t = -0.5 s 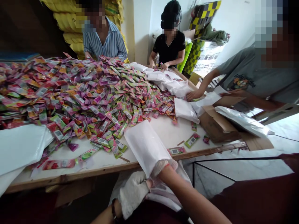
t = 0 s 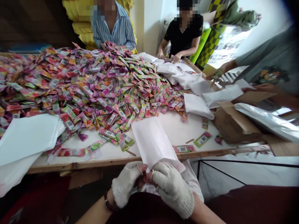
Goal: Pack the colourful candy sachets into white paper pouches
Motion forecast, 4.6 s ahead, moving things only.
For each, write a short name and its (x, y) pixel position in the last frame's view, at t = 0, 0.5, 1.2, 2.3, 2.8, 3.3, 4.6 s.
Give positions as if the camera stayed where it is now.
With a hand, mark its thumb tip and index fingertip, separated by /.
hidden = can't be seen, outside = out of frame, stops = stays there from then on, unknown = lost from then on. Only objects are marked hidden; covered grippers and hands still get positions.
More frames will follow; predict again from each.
white paper pouch: (154, 146) (148, 153) (147, 144) hidden hidden hidden hidden
left hand: (147, 164)/(146, 179) (124, 162)/(126, 162) (132, 155)/(130, 158) (127, 120)/(124, 117) (127, 106)/(124, 101) unknown
right hand: (154, 180)/(148, 184) (213, 173)/(203, 165) (167, 154)/(171, 161) unknown

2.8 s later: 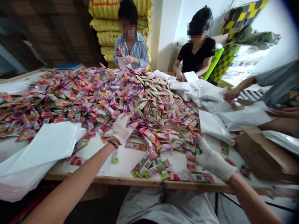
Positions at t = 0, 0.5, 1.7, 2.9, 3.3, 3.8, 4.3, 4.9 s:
bunch of colourful candy sachets: hidden hidden hidden hidden hidden hidden (180, 145) (176, 154)

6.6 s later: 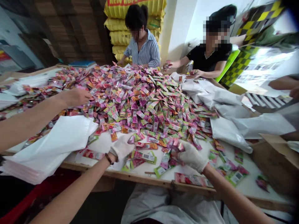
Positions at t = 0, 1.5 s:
bunch of colourful candy sachets: (175, 147) (145, 153)
left hand: (136, 143)/(137, 139) (142, 159)/(143, 157)

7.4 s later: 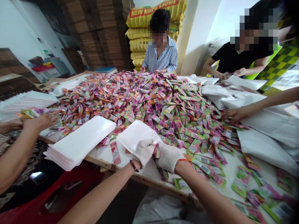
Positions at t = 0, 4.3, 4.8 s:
white paper pouch: (138, 137) hidden (165, 176)
right hand: (157, 158)/(156, 149) (143, 167)/(144, 152) outside/(150, 211)

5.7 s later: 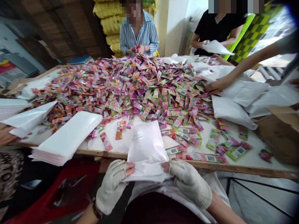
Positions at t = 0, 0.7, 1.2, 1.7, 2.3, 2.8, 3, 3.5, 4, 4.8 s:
white paper pouch: (147, 151) (146, 140) (198, 62) (202, 68) stops
left hand: (127, 173)/(135, 170) (146, 170)/(148, 149) (161, 117)/(160, 109) (145, 140)/(145, 132) (153, 138)/(155, 138) (157, 114)/(156, 110) (131, 105)/(131, 105) (146, 88)/(140, 85) (170, 121)/(171, 103) (155, 112)/(151, 113)

